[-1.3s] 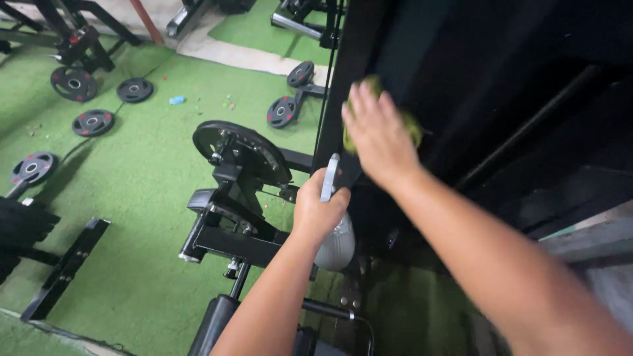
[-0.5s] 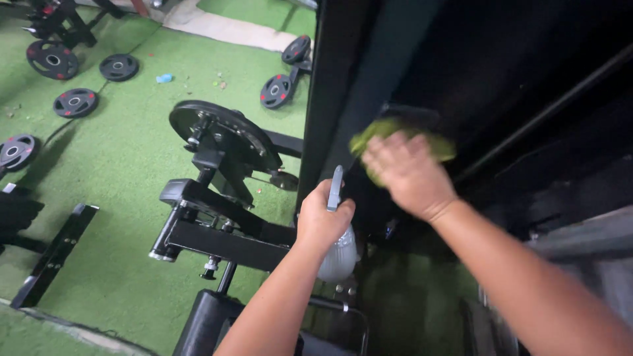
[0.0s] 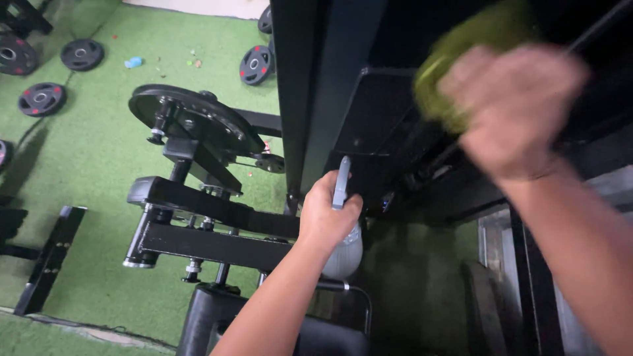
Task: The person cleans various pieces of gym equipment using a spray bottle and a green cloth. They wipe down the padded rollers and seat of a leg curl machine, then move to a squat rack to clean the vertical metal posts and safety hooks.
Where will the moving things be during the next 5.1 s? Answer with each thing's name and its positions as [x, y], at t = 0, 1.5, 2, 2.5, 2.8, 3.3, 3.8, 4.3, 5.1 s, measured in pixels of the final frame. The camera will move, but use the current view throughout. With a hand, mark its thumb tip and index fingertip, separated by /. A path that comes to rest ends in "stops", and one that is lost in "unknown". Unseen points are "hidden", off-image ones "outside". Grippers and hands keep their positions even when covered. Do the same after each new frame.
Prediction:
translucent spray bottle with grey trigger: [342, 227] outside outside outside hidden hidden hidden hidden hidden
olive green cloth: [467, 67] hidden hidden outside hidden hidden hidden hidden hidden
left hand: [357, 198]/[349, 179] outside/[270, 349] outside unknown

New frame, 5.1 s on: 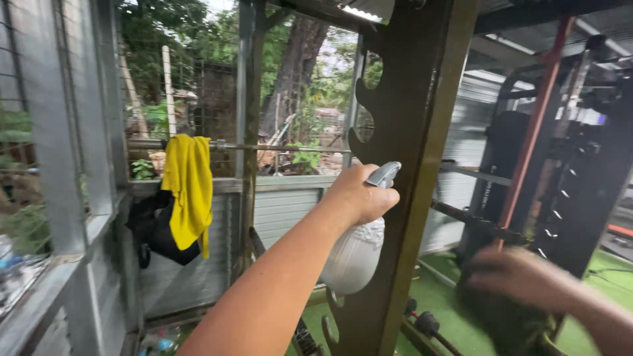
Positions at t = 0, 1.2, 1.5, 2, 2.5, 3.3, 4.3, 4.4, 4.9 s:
translucent spray bottle with grey trigger: [358, 235] [347, 146] [351, 135] [354, 138] [351, 142] [345, 170] [349, 217] [344, 210] [338, 166]
olive green cloth: [500, 302] [435, 102] [440, 84] [456, 36] [425, 21] [474, 94] [436, 169] [434, 174] [423, 115]
left hand: [390, 195]/[383, 187] [375, 102]/[383, 96] [372, 94]/[382, 92] [376, 97]/[381, 97] [371, 102]/[377, 102] [367, 132]/[379, 131] [376, 177]/[378, 174] [366, 174]/[369, 166] [359, 136]/[365, 134]
right hand: [475, 283]/[471, 263] [409, 135]/[408, 120] [412, 108]/[414, 81] [436, 61]/[443, 24] [419, 36]/[423, 8] [438, 99]/[457, 68] unknown

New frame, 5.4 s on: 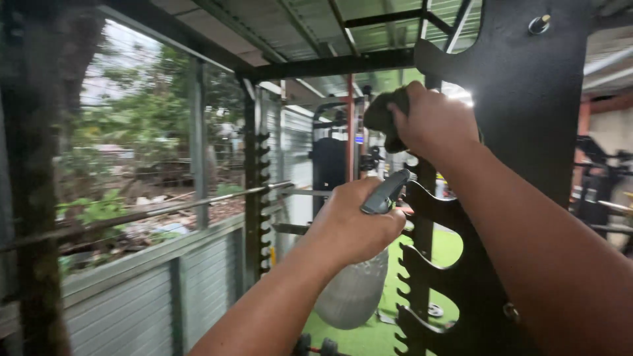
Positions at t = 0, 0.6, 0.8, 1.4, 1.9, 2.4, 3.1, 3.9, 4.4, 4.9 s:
translucent spray bottle with grey trigger: [358, 259] [340, 249] [353, 247] [411, 187] [424, 145] [436, 127] [455, 133] [442, 130] [424, 162] [408, 187]
olive green cloth: [398, 117] [400, 133] [388, 121] [470, 81] outside [522, 102] outside [503, 3] [552, 98] [449, 67]
left hand: [399, 212]/[391, 209] [375, 208]/[375, 204] [388, 206]/[387, 196] [446, 131]/[440, 112] [463, 85]/[457, 85] [480, 59]/[461, 55] [501, 76]/[492, 71] [479, 73]/[451, 64] [460, 108]/[445, 104] [441, 137]/[418, 123]
right hand: [394, 117]/[413, 101] [407, 141]/[394, 109] [397, 129]/[397, 94] [444, 129]/[453, 90] outside [499, 137]/[514, 92] outside [489, 32]/outside [565, 124]/[549, 83] [451, 68]/[451, 43]

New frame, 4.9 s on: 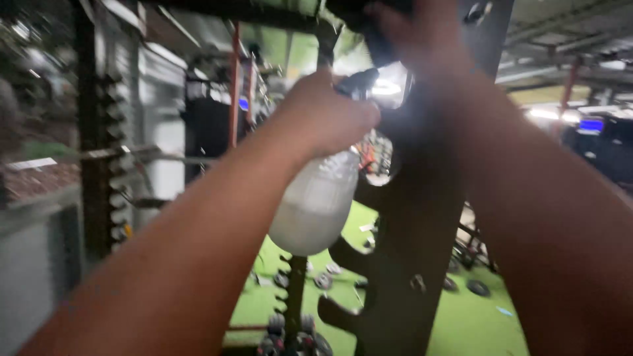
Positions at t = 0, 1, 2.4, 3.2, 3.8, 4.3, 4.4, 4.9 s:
translucent spray bottle with grey trigger: [321, 173] [342, 218] [311, 239] [284, 229] [266, 232] [277, 241] stops
olive green cloth: [381, 25] [399, 85] [454, 130] [367, 172] [479, 156] [383, 215] [390, 194] [373, 238]
left hand: [370, 115]/[339, 91] [384, 167]/[378, 155] [354, 181]/[352, 174] [326, 172]/[327, 162] [306, 189]/[314, 178] [312, 204]/[322, 196] [313, 205]/[326, 196] [314, 207]/[324, 205]
right hand: [384, 26]/outside [389, 77]/[411, 61] [445, 144]/[459, 98] [371, 188]/[369, 134] [475, 169]/[502, 119] [392, 234]/[375, 189] [395, 212]/[366, 180] [391, 249]/[387, 216]

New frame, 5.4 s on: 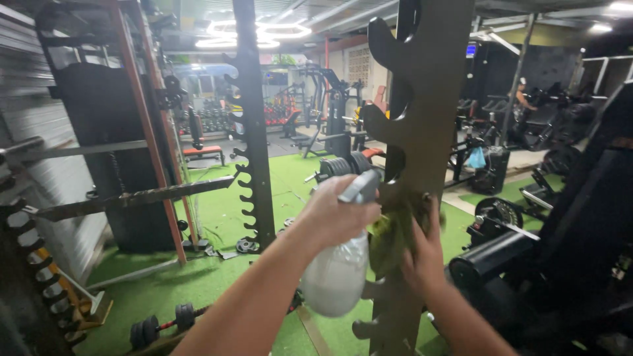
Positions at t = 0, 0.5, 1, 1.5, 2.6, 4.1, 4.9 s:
translucent spray bottle with grey trigger: [338, 252] [380, 261] [374, 316] [346, 323] outside [328, 348] [327, 326]
olive green cloth: [398, 235] [435, 163] [417, 277] [386, 243] [370, 299] [417, 249] [388, 215]
left hand: [375, 209]/[374, 200] [407, 208]/[405, 196] [397, 272]/[397, 254] [361, 275]/[360, 256] [340, 326]/[345, 304] [337, 309]/[343, 289] [338, 289]/[343, 271]
right hand: [409, 244]/[407, 210] [435, 174]/[443, 132] [425, 265]/[421, 246] [383, 264]/[383, 222] [351, 303]/[365, 269] [431, 265]/[423, 231] [390, 224]/[382, 214]

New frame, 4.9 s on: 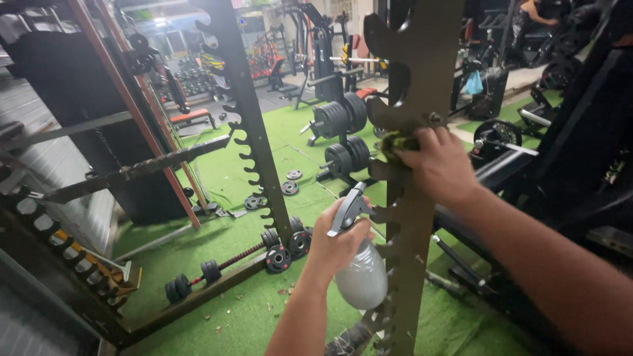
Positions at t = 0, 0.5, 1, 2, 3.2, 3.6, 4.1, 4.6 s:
translucent spray bottle with grey trigger: [358, 253] [371, 239] [368, 288] [367, 334] outside outside [411, 346] outside
olive green cloth: [404, 148] [394, 171] [395, 212] [379, 271] [407, 321] [419, 266] [443, 196] [405, 308]
left hand: [364, 220]/[367, 204] [375, 210]/[376, 192] [370, 255]/[369, 237] [365, 301]/[358, 283] [383, 325]/[384, 310] [406, 324]/[406, 306] [419, 313]/[415, 294] [407, 332]/[397, 315]
right hand: [406, 157]/[398, 148] [401, 172]/[389, 154] [401, 235]/[394, 210] [405, 281]/[392, 264] [425, 337]/[418, 312] [408, 292]/[412, 263] [431, 221]/[441, 190] [403, 308]/[403, 306]

